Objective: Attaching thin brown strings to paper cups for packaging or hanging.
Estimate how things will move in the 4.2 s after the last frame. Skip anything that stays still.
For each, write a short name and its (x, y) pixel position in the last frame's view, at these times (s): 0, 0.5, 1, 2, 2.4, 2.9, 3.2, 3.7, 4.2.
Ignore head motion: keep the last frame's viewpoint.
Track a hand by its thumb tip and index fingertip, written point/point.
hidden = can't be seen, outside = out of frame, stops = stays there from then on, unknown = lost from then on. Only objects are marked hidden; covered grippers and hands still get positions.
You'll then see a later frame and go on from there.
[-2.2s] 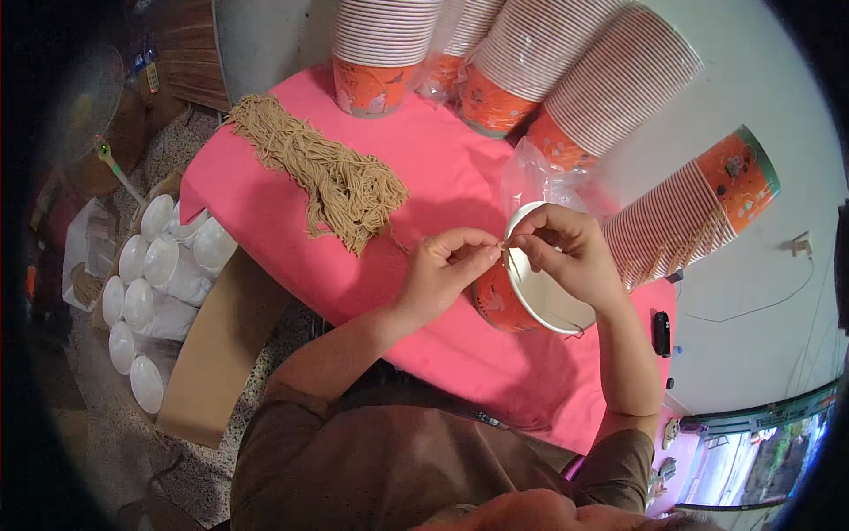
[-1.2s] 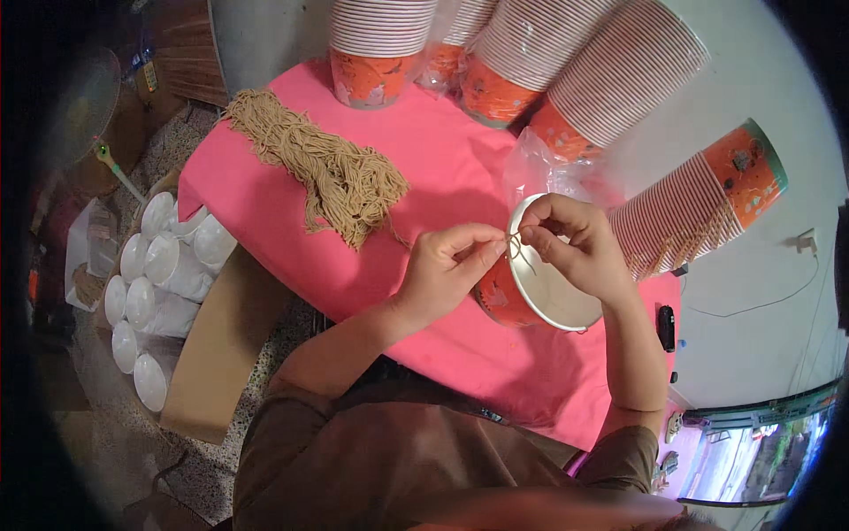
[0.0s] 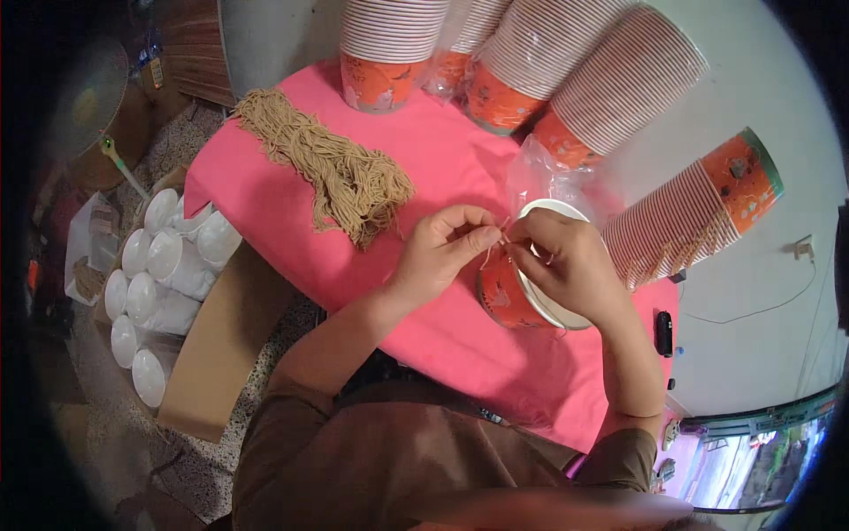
orange paper cup: (533, 276) (536, 272) (546, 273) (546, 270) (549, 270) (543, 267) (566, 282) stops
thin brown string: (507, 244) (535, 232) (587, 211) (539, 292) (597, 284) (636, 260) (607, 288) (605, 280) (568, 252)
left hand: (490, 230)/(495, 228) (498, 253)/(497, 247) (505, 256)/(508, 250) (499, 258)/(500, 255) (508, 326)/(533, 310) (468, 220)/(494, 213) (465, 190)/(490, 171) (540, 275)/(554, 278) (549, 310)/(551, 304)
right hand: (518, 253)/(520, 239) (568, 229)/(570, 205) (644, 154)/(649, 142) (573, 288)/(573, 283) (648, 291)/(657, 267) (706, 301)/(696, 294) (669, 303)/(663, 293) (659, 282)/(663, 265) (549, 338)/(559, 267)

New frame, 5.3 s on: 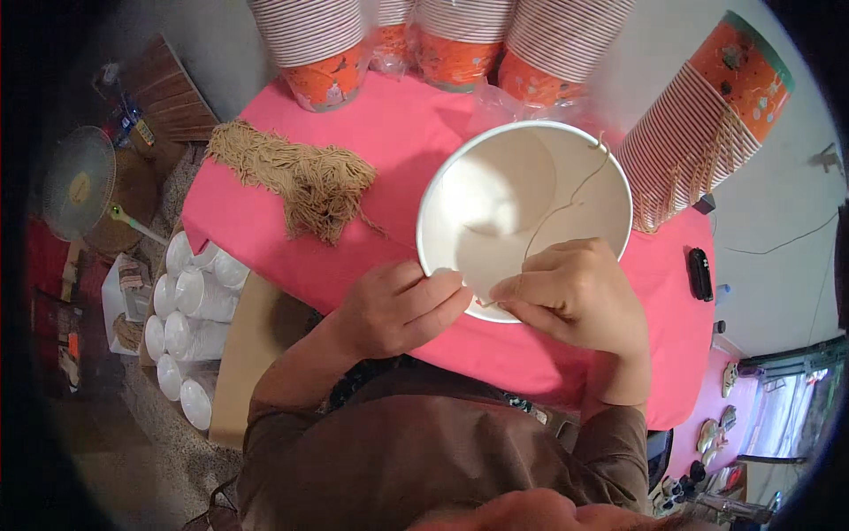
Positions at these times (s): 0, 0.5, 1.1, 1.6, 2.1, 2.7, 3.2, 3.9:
orange paper cup: (523, 219) (528, 224) (519, 220) (514, 196) (496, 207) (497, 215) (495, 222) (479, 225)
thin brown string: (550, 216) (551, 221) (549, 212) (503, 243) (481, 225) (440, 203) stops
left hand: (443, 312)/(466, 295) (443, 314)/(469, 298) (454, 295)/(470, 274) (467, 249)/(466, 238) (393, 186)/(396, 187) (434, 202)/(443, 201) (433, 204)/(439, 209) (438, 223)/(445, 217)
right hand: (512, 302)/(511, 296) (506, 303)/(508, 294) (498, 317)/(493, 293) (487, 265)/(491, 245) (524, 214)/(522, 201) (439, 192)/(439, 186) (459, 185)/(448, 174) (446, 186)/(445, 171)

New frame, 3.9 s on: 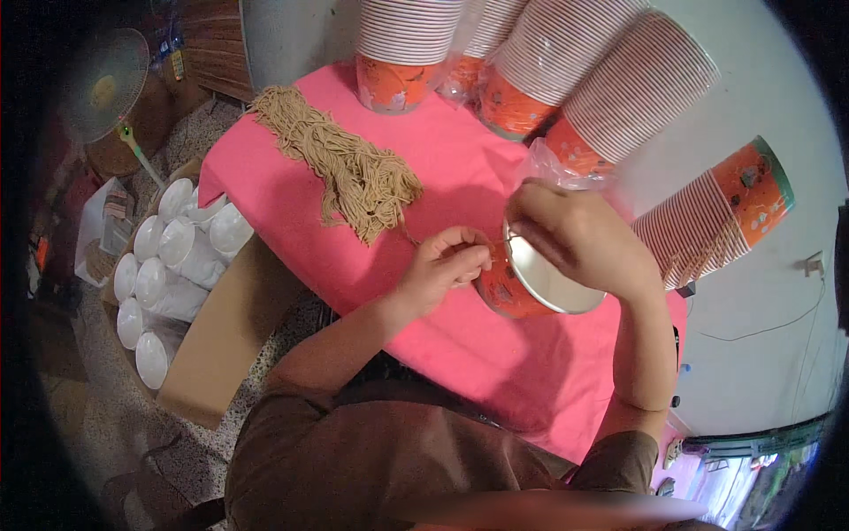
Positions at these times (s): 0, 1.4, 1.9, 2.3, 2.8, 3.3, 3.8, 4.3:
left hand: (484, 255)/(490, 252) (474, 236)/(474, 237) (478, 237)/(479, 237) (484, 239)/(491, 241) (487, 242)/(497, 243) (494, 248)/(499, 242) (474, 238)/(478, 239) (472, 242)/(478, 244)
right hand: (522, 230)/(524, 217) (507, 246)/(506, 231) (507, 246)/(505, 232) (513, 225)/(512, 223) (523, 219)/(522, 220) (523, 241)/(519, 229) (509, 246)/(503, 235) (497, 251)/(490, 232)

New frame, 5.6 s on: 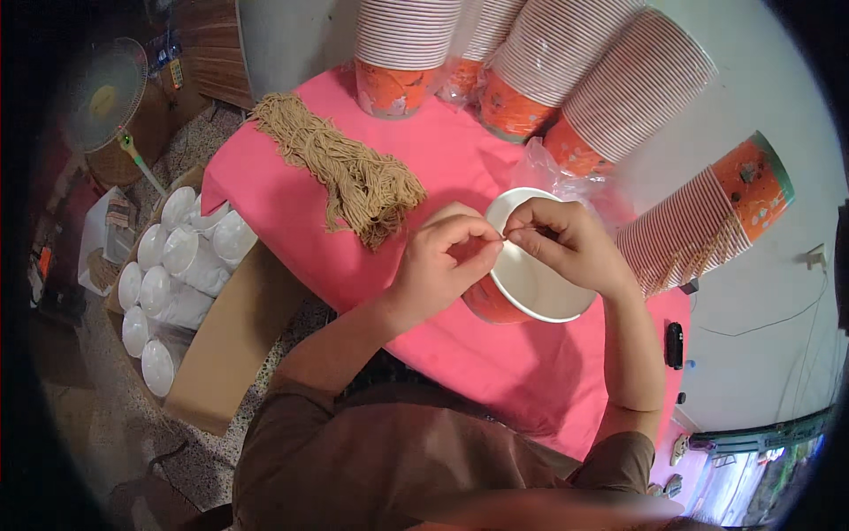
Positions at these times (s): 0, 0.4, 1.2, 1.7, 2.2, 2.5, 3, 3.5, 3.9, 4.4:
orange paper cup: (529, 263) (521, 260) (541, 263) (537, 264) (536, 268) (532, 269) (537, 274) (570, 248) (581, 255) (582, 258)
thin brown string: (509, 235) (499, 230) (539, 230) (526, 242) (519, 247) (511, 236) (515, 239) (544, 274) (548, 310) (545, 302)
left hand: (494, 247)/(492, 237) (474, 246)/(470, 240) (493, 263)/(496, 250) (489, 257)/(496, 253) (497, 253)/(500, 247) (498, 254)/(499, 247) (505, 256)/(505, 249) (525, 291)/(526, 288) (537, 288)/(543, 294) (539, 286)/(553, 296)
right hand: (521, 237)/(516, 235) (528, 230)/(530, 219) (586, 220)/(583, 208) (547, 244)/(545, 232) (536, 255)/(548, 247) (525, 230)/(530, 217) (524, 217)/(529, 204) (569, 307)/(570, 292) (556, 339)/(560, 328) (548, 340)/(551, 328)

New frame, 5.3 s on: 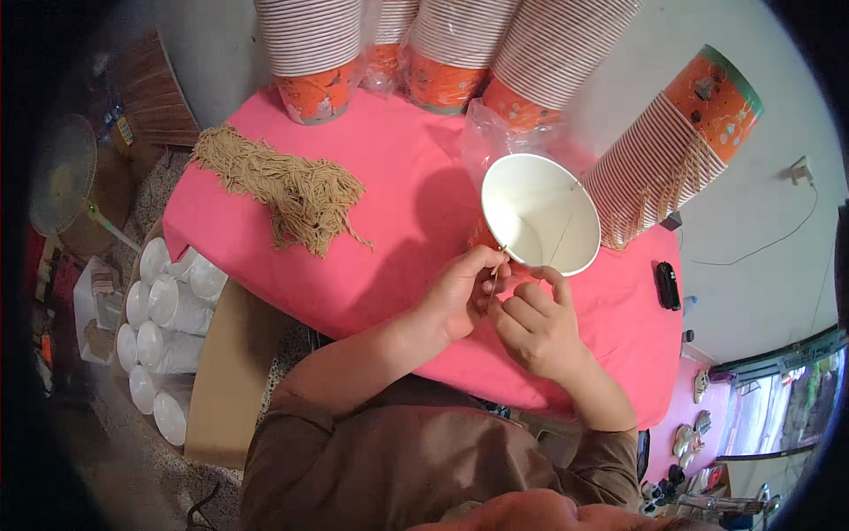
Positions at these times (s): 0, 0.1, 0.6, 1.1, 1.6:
orange paper cup: (535, 220) (536, 222) (540, 224) (540, 217) (519, 248)
thin brown string: (499, 272) (496, 273) (505, 274) (535, 276) (525, 240)
left hand: (498, 256)/(497, 265) (499, 254)/(497, 263) (467, 248)/(474, 242) (482, 246)/(491, 233) (465, 211)/(467, 193)
right hand: (505, 325)/(502, 310) (504, 326)/(501, 313) (532, 305)/(530, 297) (577, 298)/(582, 290) (556, 315)/(559, 276)

